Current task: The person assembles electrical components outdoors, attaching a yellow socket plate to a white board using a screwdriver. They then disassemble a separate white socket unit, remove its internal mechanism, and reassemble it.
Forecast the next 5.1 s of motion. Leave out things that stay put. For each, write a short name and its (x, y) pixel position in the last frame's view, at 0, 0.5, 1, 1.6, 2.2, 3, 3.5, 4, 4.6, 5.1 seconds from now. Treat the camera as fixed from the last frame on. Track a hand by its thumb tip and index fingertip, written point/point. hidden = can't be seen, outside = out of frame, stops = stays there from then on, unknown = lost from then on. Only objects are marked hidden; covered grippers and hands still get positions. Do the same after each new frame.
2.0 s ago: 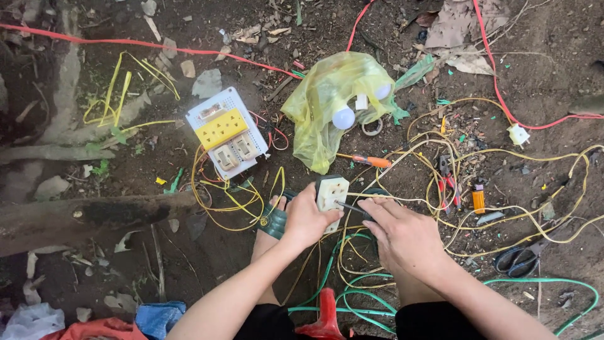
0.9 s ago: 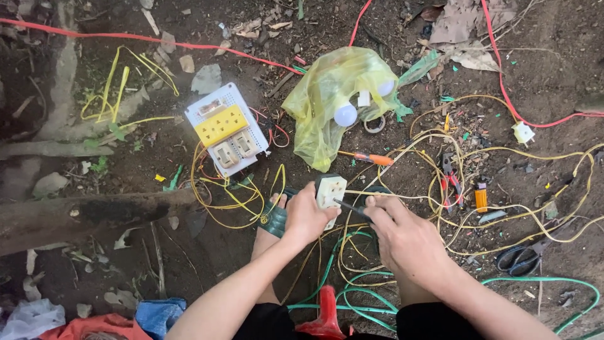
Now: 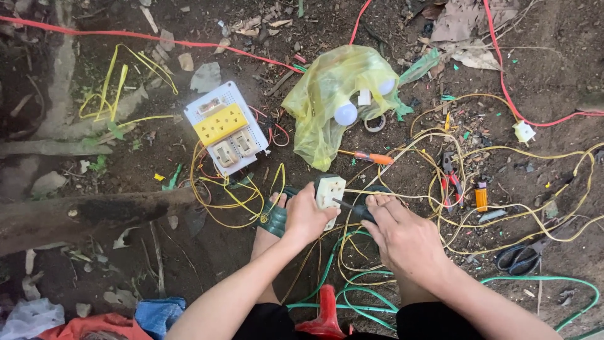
left hand: (332, 213)/(324, 194) (332, 212)/(324, 193) (331, 211)/(320, 198) (330, 209)/(307, 184) stops
right hand: (368, 221)/(372, 198) (369, 228)/(367, 202) (370, 225)/(371, 202) (365, 231)/(361, 208) (362, 222)/(355, 209) (357, 227)/(356, 203) (358, 231)/(355, 207) (359, 222)/(355, 206) (363, 226)/(361, 207) (363, 225)/(362, 213)

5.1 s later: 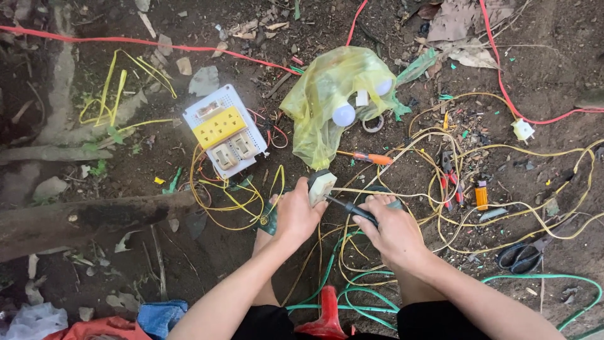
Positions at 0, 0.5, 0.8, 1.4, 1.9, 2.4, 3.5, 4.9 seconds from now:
white socket cover: (322, 189) (324, 190) (323, 189) (323, 189) (320, 196) (323, 197) (326, 192) (362, 187)
black socket base with metal contacts: (313, 179) (316, 180) (315, 180) (315, 180) (313, 182) (311, 184) (317, 180) (338, 174)
black-handled screwdriver: (354, 210) (355, 210) (355, 209) (353, 207) (359, 207) (355, 206) (358, 210) (373, 191)
left hand: (323, 206)/(307, 186) (321, 208)/(310, 189) (319, 206)/(311, 195) (320, 207)/(311, 195) (329, 206)/(320, 189) (331, 210)/(324, 194) (329, 208)/(317, 194) (346, 190)/(353, 178)
right hand: (361, 224)/(361, 212) (360, 224)/(360, 205) (362, 222)/(362, 211) (361, 222)/(362, 205) (366, 219)/(366, 204) (364, 220)/(364, 201) (365, 225)/(363, 207) (355, 214)/(375, 178)

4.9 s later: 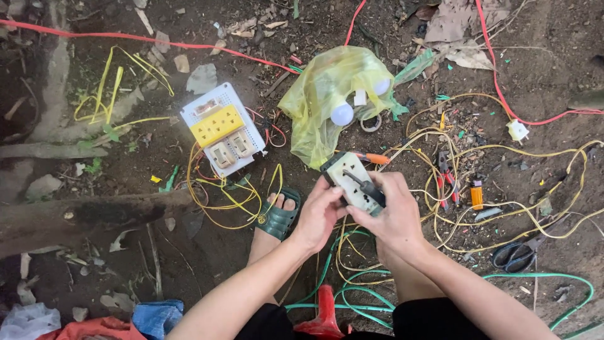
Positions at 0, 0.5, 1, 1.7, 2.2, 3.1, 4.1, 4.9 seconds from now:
white socket cover: (356, 183) (383, 182) (435, 195) (478, 218) (463, 209) (443, 206) (386, 226) (373, 199)
black socket base with metal contacts: (332, 171) (340, 184) (347, 188) (344, 193) (347, 193) (352, 196) (362, 205) (330, 182)
black-handled screwdriver: (367, 188) (401, 185) hidden hidden hidden (466, 205) (409, 222) (403, 203)
left hand: (341, 186)/(347, 175) (317, 174)/(337, 172) (340, 184)/(354, 172) (342, 186)/(357, 173) (343, 187)/(358, 176) (346, 187)/(365, 171) (355, 219)/(372, 196) (343, 198)/(335, 173)
right hand: (349, 211)/(369, 174) (378, 211)/(397, 171) (438, 229)/(448, 170) (491, 257)/(480, 199) (476, 243)/(477, 191) (444, 245)/(459, 193) (413, 240)/(404, 213) (377, 231)/(397, 191)

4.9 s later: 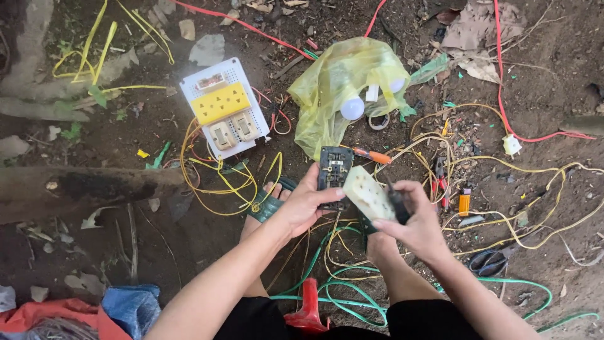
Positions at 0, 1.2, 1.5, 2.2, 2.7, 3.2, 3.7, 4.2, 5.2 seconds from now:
white socket cover: (369, 196) (350, 216) (339, 220) (362, 199) (363, 186) (338, 174) (337, 171) (352, 171) (358, 183)
black socket base with metal contacts: (334, 177) (338, 171) (336, 171) (316, 143) (308, 122) stops
black-handled screwdriver: (398, 201) (367, 191) (360, 188) (380, 171) (386, 176) (385, 181) (371, 193) (395, 186) (387, 187)
left hand: (342, 193)/(335, 167) (345, 199)/(326, 170) (358, 187)/(330, 171) (321, 161)/(305, 138) (382, 219)/(363, 171) (340, 188)/(338, 170) (341, 188)/(340, 178) (343, 180)/(354, 167) (348, 187)/(355, 189)
right hand: (371, 228)/(393, 190) (359, 188)/(350, 186) (355, 189)/(346, 184) (374, 189)/(365, 177) (372, 186)/(373, 172) (375, 192)/(370, 180) (375, 205)/(370, 190) (376, 189)/(371, 188) (381, 183)/(362, 183)

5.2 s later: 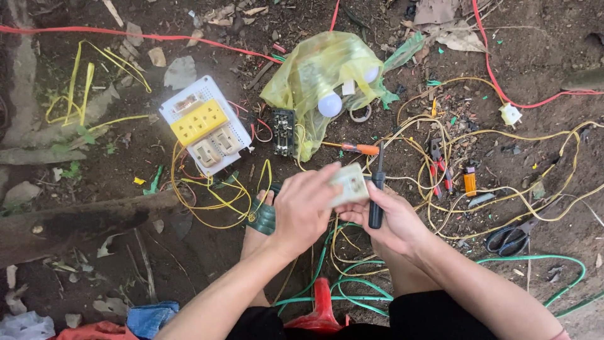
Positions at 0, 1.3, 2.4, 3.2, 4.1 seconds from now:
white socket cover: (342, 187) (319, 173) stops
black-handled screwdriver: (377, 185) (352, 194) (355, 198) (359, 194) (357, 193)
left hand: (332, 192)/(339, 193) (324, 188)/(326, 174) stops
right hand: (371, 182)/(351, 184) (360, 192)/(348, 205) (365, 192)/(346, 198) (355, 204)/(358, 183) (362, 194)/(352, 185)

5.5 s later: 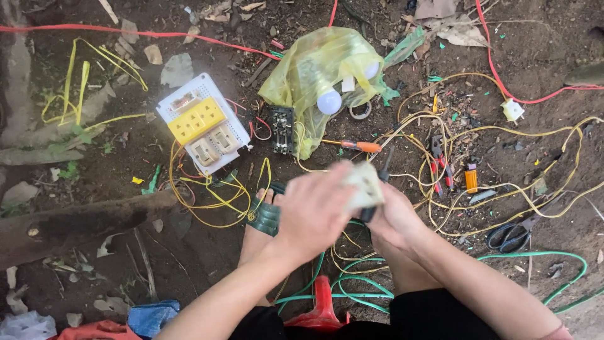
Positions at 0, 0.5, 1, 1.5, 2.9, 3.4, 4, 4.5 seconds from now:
white socket cover: (359, 187) (363, 198) (364, 204) (308, 161) (322, 173) (324, 173) (367, 189) (350, 189)
black-handled screwdriver: (383, 177) (385, 175) (389, 175) (361, 182) (361, 189) (365, 191) (384, 182) (387, 182)
left hand: (353, 201)/(353, 186) (361, 211)/(358, 194) (360, 214)/(369, 199) (312, 181)/(309, 163) (319, 188)/(325, 166) (322, 188)/(328, 168) (362, 207)/(370, 190) (347, 211)/(346, 166)
right hand: (374, 173)/(358, 181) (375, 179)/(360, 183) (378, 170)/(360, 179) (369, 192)/(351, 177) (368, 193)/(359, 180) (362, 199)/(362, 181) (380, 166)/(357, 170) (382, 175)/(358, 172)

